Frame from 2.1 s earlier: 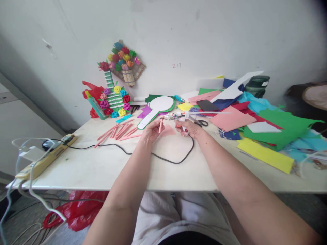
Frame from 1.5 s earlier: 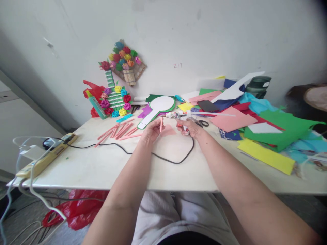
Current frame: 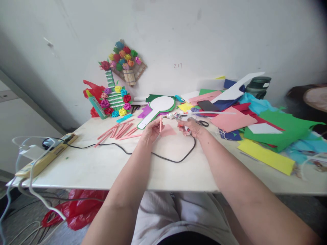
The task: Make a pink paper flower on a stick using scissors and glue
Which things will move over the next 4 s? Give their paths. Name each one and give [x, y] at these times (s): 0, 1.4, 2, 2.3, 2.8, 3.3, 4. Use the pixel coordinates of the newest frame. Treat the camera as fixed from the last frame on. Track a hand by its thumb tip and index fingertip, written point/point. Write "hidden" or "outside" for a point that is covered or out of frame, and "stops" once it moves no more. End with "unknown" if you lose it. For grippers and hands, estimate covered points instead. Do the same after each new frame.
rolled pink paper tube: [161, 125] [162, 125] [160, 123] [159, 123] [158, 125] [157, 125] [143, 128]
left hand: [159, 122]/[159, 120] [160, 123]/[161, 121] [158, 121]/[158, 120] [156, 121]/[156, 120] [156, 122]/[156, 122] [156, 122]/[155, 122] [144, 123]/[144, 123]

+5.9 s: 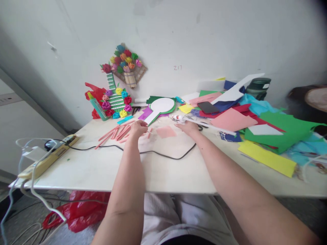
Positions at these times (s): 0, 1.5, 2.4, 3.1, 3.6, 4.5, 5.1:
white hot glue gun: [182, 120] [190, 124] [190, 124] [190, 124] [190, 124] [190, 124] hidden
rolled pink paper tube: [147, 127] [157, 127] [155, 128] [147, 129] [143, 132] [134, 138] [134, 138]
thin white rolling stick: hidden [166, 126] [166, 125] [171, 123] [172, 123] [173, 121] [176, 113]
left hand: [147, 129]/[147, 126] [159, 124]/[157, 123] [156, 131]/[155, 128] [148, 130]/[147, 126] [149, 126]/[151, 122] [162, 129]/[161, 129] [160, 121]/[158, 123]
right hand: [175, 125]/[180, 123] [166, 127]/[167, 124] [168, 122]/[170, 127] [170, 122]/[173, 127] [171, 121]/[174, 125] [169, 122]/[172, 124] [176, 117]/[178, 120]

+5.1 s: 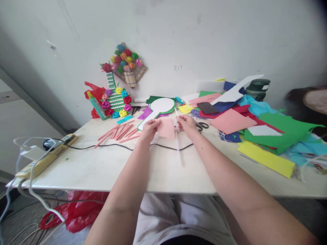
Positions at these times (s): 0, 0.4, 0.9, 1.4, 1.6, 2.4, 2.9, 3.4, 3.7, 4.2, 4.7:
small pink paper square: [166, 129] [165, 131] [166, 133] [166, 135] [167, 135] [167, 136] [167, 135] [167, 134] stops
thin white rolling stick: [176, 114] [171, 119] [168, 123] [167, 124] [167, 124] [167, 126] [167, 125] stops
left hand: [160, 121]/[158, 123] [161, 122]/[158, 124] [162, 120]/[163, 123] [165, 127]/[165, 127] [166, 127]/[166, 127] [165, 124]/[163, 128] [166, 127]/[166, 129] [165, 125]/[164, 128] [166, 125]/[165, 127] stops
right hand: [176, 117]/[178, 120] [172, 122]/[173, 124] [169, 125]/[172, 127] [169, 127]/[171, 127] [170, 126]/[170, 127] [168, 128]/[168, 127] [168, 126]/[169, 126] [171, 120]/[174, 127] [169, 123]/[174, 128] [169, 123]/[173, 126] [171, 120]/[173, 126]

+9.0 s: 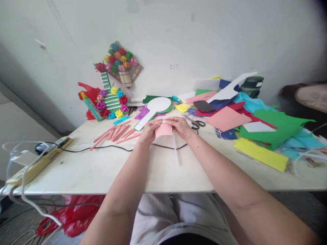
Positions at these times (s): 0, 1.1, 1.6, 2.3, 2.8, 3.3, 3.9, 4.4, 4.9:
left hand: [162, 123]/[161, 121] [161, 123]/[160, 121] [152, 115]/[159, 121] [157, 125]/[160, 122] [158, 125]/[161, 123] [158, 125]/[161, 123] [159, 126]/[162, 122] stops

